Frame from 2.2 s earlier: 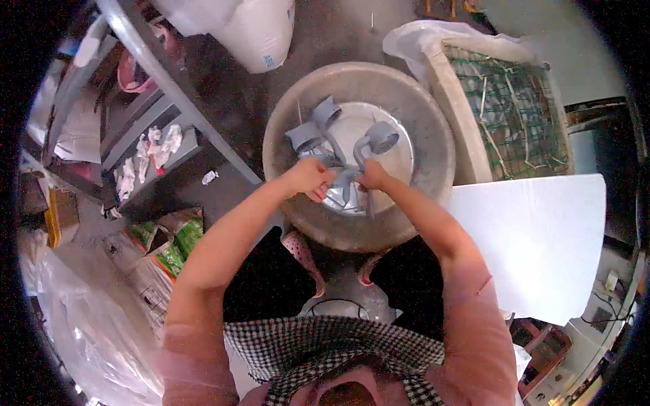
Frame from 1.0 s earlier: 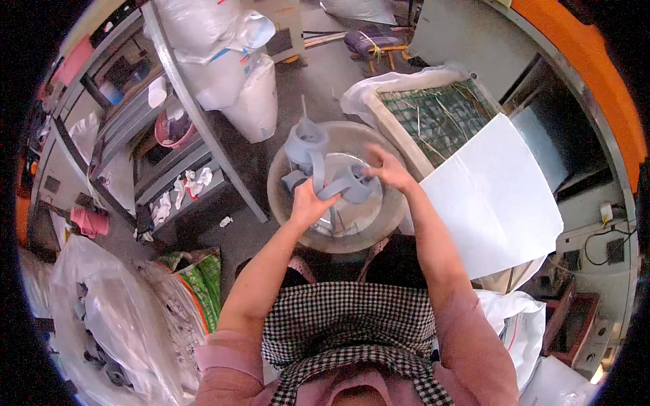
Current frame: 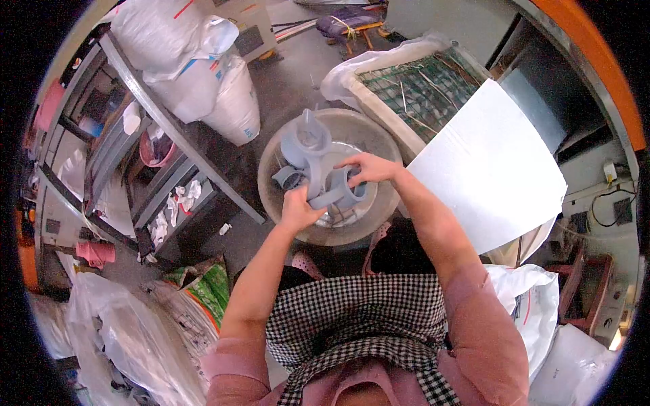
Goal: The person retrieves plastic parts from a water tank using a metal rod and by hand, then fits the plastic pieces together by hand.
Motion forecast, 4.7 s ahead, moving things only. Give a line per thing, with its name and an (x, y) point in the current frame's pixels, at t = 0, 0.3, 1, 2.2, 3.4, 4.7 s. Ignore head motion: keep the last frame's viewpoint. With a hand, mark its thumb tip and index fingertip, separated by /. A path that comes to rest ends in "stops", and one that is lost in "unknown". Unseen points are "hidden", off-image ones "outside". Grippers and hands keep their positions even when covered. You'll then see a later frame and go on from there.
grey plastic ring with curved handle: (308, 145) (307, 146) (288, 146) (327, 142) (316, 167) hidden
grey plastic ring with curved handle: (343, 187) (340, 195) (331, 172) (352, 168) (340, 174) hidden
left hand: (325, 207)/(318, 191) (325, 209)/(320, 191) (325, 198)/(316, 181) (350, 192)/(343, 178) (331, 155)/(346, 161) (308, 216)/(313, 208)
right hand: (350, 187)/(337, 168) (349, 190)/(335, 178) (341, 159)/(350, 147) (362, 156)/(381, 148) (359, 172)/(361, 159) (310, 187)/(317, 177)

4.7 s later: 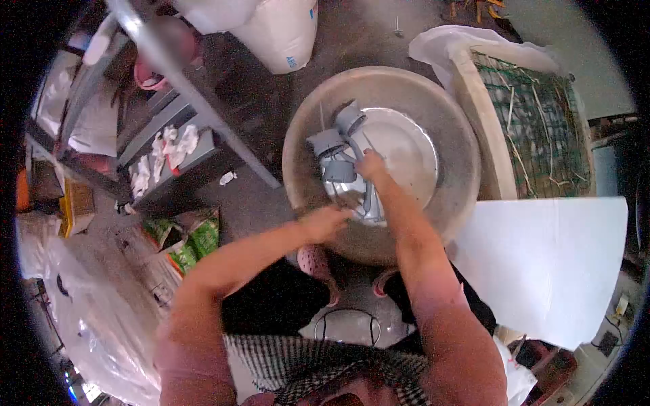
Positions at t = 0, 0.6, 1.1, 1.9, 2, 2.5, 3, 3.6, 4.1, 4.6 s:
grey plastic ring with curved handle: (327, 144) (342, 172) (352, 156) (372, 174) (371, 171) (290, 148) (394, 185) (414, 186) (400, 191) (387, 179)
grey plastic ring with curved handle: (350, 121) (363, 132) (394, 147) (452, 192) (444, 179) (437, 183) (434, 189) (432, 239) (436, 232) (437, 182)
left hand: (342, 227)/(353, 216) (362, 216)/(369, 197) (355, 176)/(344, 170) (410, 274)/(399, 250) (408, 269)/(400, 247) (393, 229)/(380, 204) (425, 270)/(419, 245) (421, 273)/(415, 251) (413, 267)/(411, 243) (430, 234)/(423, 229)
right hand: (353, 165)/(365, 154) (378, 150)/(385, 140) (416, 145)/(412, 154) (439, 226)/(486, 193) (430, 218)/(466, 179) (436, 210)/(467, 179) (427, 215)/(446, 185) (409, 235)/(442, 180) (438, 205)/(461, 174) (416, 195)/(414, 192)

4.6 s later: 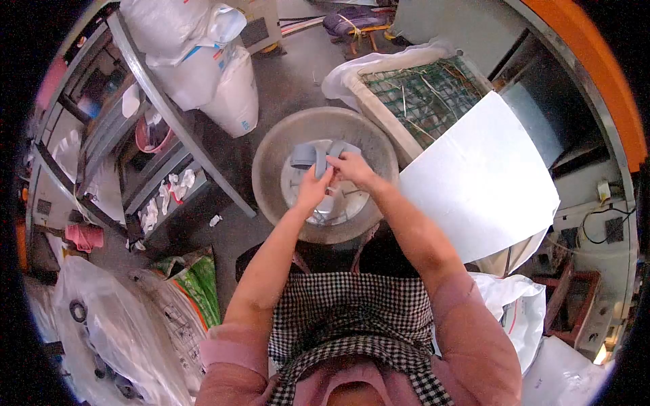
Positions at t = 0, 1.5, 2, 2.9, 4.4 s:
grey plastic ring with curved handle: (308, 156) hidden (297, 162) (256, 146) hidden
grey plastic ring with curved handle: (343, 153) (358, 159) (333, 155) (317, 140) (277, 192)
left hand: (334, 167)/(334, 171) (413, 103)/(405, 101) (287, 160)/(301, 168) (275, 157)/(276, 167) (280, 241)/(263, 212)
right hand: (327, 159)/(331, 164) (374, 131)/(368, 141) (311, 177)/(306, 171) (321, 137)/(327, 138) (261, 190)/(267, 166)

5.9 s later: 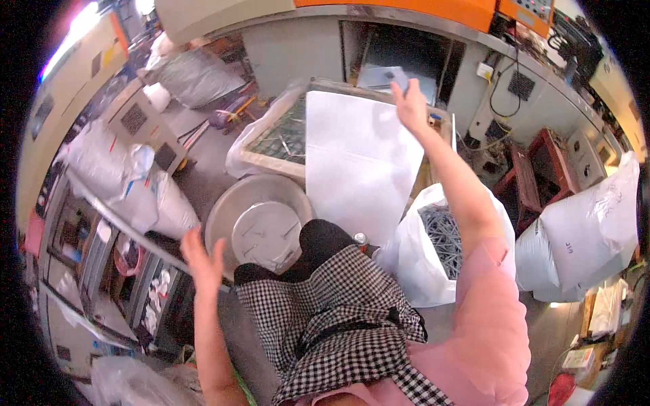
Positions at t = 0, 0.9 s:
white foam board: (357, 162) (339, 179)
grey plastic ring with curved handle: (391, 78) (404, 134)
left hand: (218, 242)/(197, 227) (368, 156)/(371, 146)
right hand: (392, 85)/(407, 85) (404, 131)/(414, 135)

